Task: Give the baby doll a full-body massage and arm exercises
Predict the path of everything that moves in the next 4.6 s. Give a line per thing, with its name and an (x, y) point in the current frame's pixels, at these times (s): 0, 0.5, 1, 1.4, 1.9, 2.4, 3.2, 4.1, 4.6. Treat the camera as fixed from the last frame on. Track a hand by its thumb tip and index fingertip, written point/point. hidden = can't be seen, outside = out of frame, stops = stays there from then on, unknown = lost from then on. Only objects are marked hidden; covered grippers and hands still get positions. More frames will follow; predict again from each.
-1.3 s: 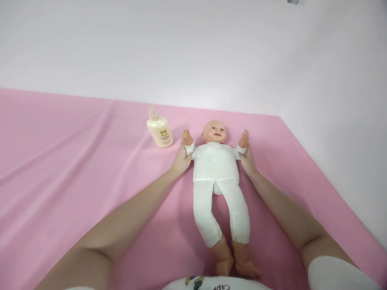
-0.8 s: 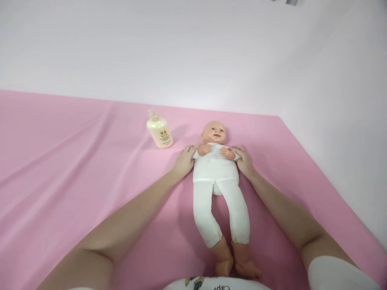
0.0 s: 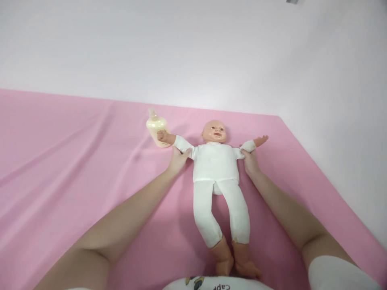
left hand: (191, 149)/(185, 142) (184, 144)/(179, 140) (190, 150)/(189, 139) (192, 157)/(202, 146) (191, 149)/(186, 142) (189, 146)/(182, 143) (193, 152)/(192, 142) (194, 151)/(190, 143) (189, 146)/(185, 144)

